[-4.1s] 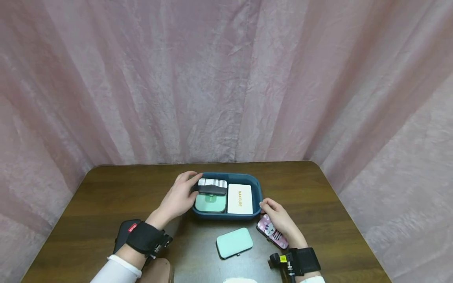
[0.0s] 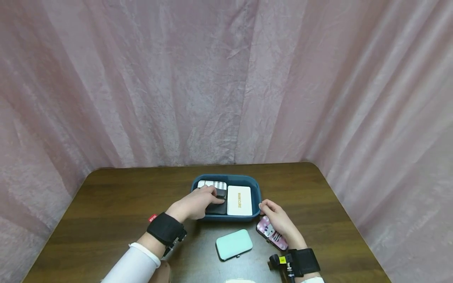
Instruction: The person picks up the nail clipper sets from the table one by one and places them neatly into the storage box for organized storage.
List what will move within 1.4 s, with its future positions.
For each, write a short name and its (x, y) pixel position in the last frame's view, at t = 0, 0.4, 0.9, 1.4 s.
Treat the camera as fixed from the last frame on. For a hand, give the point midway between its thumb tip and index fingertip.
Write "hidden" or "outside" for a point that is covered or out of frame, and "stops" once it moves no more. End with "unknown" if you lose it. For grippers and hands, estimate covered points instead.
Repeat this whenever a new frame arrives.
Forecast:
left hand: (212, 204) (210, 203) (210, 201) (195, 163)

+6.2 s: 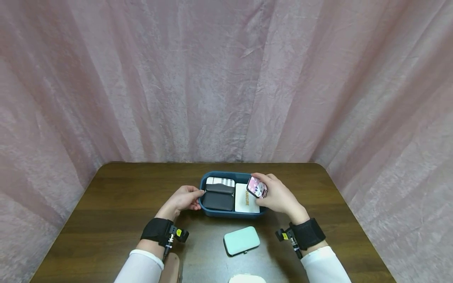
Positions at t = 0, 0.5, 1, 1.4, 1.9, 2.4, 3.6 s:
pink cartoon nail clipper case: (259, 189) (248, 186) (247, 186) (246, 187) stops
right hand: (252, 187) (241, 186) (242, 186) (243, 185) (241, 188) stops

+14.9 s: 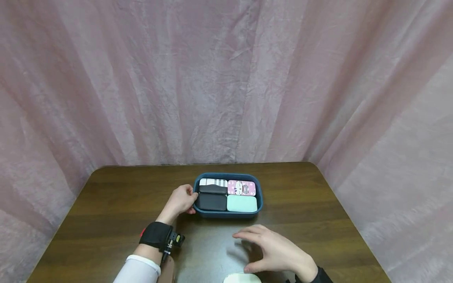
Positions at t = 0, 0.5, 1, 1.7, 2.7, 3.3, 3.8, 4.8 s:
white nail clipper case with rose gold edge: (242, 279) (242, 279) (234, 278) (237, 271) (245, 232) (245, 216) (244, 204) (240, 195)
right hand: (235, 251) (225, 278) outside (223, 276) (236, 233) (239, 217) (236, 204) (235, 195)

